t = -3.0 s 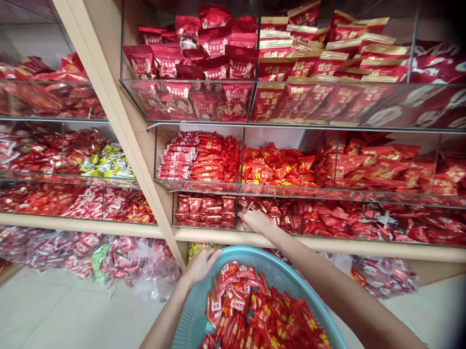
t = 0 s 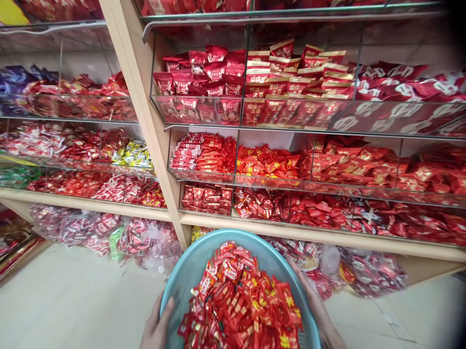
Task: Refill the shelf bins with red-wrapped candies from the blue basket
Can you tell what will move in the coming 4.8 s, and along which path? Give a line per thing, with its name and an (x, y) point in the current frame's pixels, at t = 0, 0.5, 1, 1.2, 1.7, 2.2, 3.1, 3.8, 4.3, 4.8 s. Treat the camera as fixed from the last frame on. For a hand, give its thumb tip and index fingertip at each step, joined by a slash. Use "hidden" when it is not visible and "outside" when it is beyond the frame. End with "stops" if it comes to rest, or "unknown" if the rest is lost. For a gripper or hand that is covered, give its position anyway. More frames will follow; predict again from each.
blue plastic basket: (239, 301) (241, 296) (242, 292) (243, 291) (244, 290) (243, 294) (239, 289) (243, 282) (243, 286) (244, 291)
red candy with white label: hidden hidden hidden hidden hidden (254, 219) (229, 259) stops
red candy with white label: hidden hidden hidden hidden hidden hidden hidden hidden (259, 204) (248, 222)

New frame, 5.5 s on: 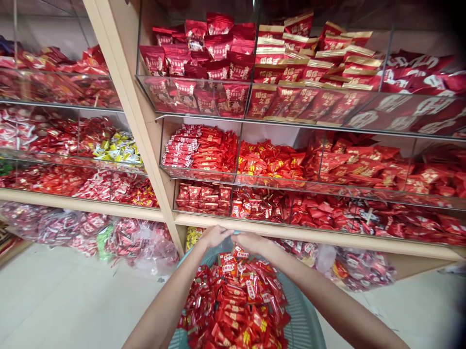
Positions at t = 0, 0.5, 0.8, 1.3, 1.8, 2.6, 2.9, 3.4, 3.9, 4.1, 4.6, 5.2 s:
blue plastic basket: (242, 299) (243, 289) (242, 288) (243, 287) (243, 289) (243, 293) (244, 300) stops
red candy with white label: hidden hidden hidden hidden (236, 211) (254, 218) (246, 242) (247, 257) (269, 279) (274, 285) (257, 256) (239, 255)
right hand: (236, 243)/(236, 248) (248, 205)/(246, 206) (251, 204)/(248, 202) (248, 202)/(242, 200) (238, 204)/(234, 205) (262, 229)/(256, 224) (258, 251)/(250, 246) (256, 258)/(254, 262) (269, 272)/(267, 269) (271, 277)/(267, 275) (247, 259)/(247, 252) (245, 263)/(237, 256)

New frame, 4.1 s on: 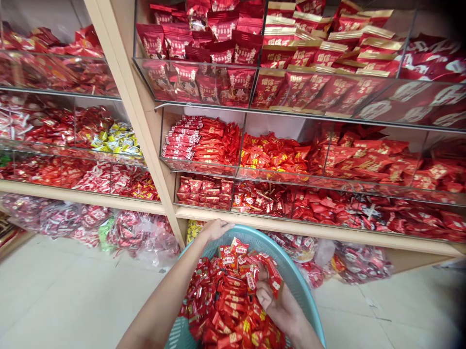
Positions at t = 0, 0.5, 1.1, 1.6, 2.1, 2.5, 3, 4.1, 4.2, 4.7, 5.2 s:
blue plastic basket: (245, 293) (244, 292) (244, 292) (242, 294) (243, 292) (242, 293) (243, 287) (241, 272) (242, 274) (246, 286) (246, 291)
red candy with white label: (274, 277) (258, 249) (239, 247) (238, 247) (241, 245) (239, 246) (232, 246) stops
red candy with white label: hidden hidden hidden hidden hidden hidden hidden hidden hidden (250, 240) (245, 251)
right hand: (272, 269)/(267, 267) (248, 252)/(247, 245) (246, 256)/(237, 249) (242, 253)/(236, 245) (240, 251)/(237, 241) (242, 256)/(236, 238) (234, 253)/(229, 242) (241, 199)/(239, 194) (241, 198)/(241, 193) (247, 245)/(251, 233) (244, 259)/(241, 243)

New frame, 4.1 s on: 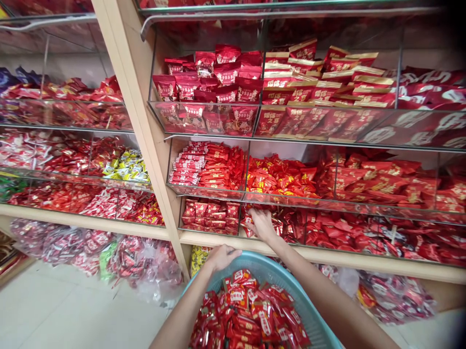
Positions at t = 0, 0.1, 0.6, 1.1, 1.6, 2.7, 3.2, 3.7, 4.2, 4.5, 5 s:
blue plastic basket: (255, 314) (256, 318) (261, 334) (262, 342) (261, 339) (253, 307) (250, 305) (254, 311) (253, 310) (255, 310) (253, 328)
red candy with white label: hidden hidden (263, 275) (257, 288) (248, 297) hidden hidden hidden hidden hidden hidden
right hand: (249, 224)/(247, 218) (250, 223)/(249, 217) (260, 281)/(264, 265) (258, 299)/(253, 277) (251, 311)/(241, 298) (259, 216)/(255, 215) (253, 223)/(252, 213) (252, 224)/(251, 216) (253, 220)/(251, 207) (258, 215)/(262, 208) (264, 257)/(260, 253)

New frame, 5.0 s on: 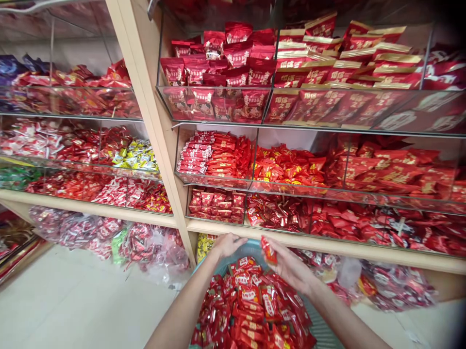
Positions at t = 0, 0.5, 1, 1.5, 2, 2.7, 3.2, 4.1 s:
blue plastic basket: (256, 305) (256, 306) (259, 316) (260, 313) (257, 299) (258, 294) (261, 304) (261, 314)
red candy with white label: (268, 250) (256, 264) (251, 275) (247, 284) hidden hidden hidden hidden
red candy with white label: hidden hidden hidden hidden hidden hidden (272, 219) (247, 277)
right hand: (268, 241)/(264, 238) (256, 267)/(252, 255) (248, 282)/(249, 271) (247, 286)/(243, 278) (262, 238)/(260, 242) (275, 203)/(275, 204) (281, 220)/(283, 223) (240, 272)/(237, 275)

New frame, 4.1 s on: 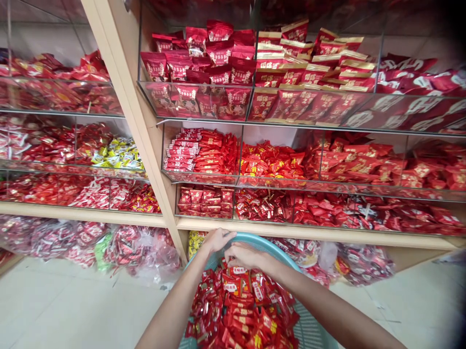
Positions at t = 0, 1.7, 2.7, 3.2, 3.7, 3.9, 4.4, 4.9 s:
blue plastic basket: (252, 301) (248, 283) (253, 297) (252, 296) (252, 298) (252, 297) (251, 295) (249, 288)
red candy with white label: hidden hidden (250, 242) (253, 245) (257, 244) (255, 244) (242, 249) (248, 249)
right hand: (231, 264)/(229, 267) (237, 216)/(238, 211) (259, 234)/(261, 235) (252, 238)/(251, 238) (251, 253)/(255, 235) (255, 253)/(252, 236) (248, 260)/(237, 230) (250, 220)/(246, 213)

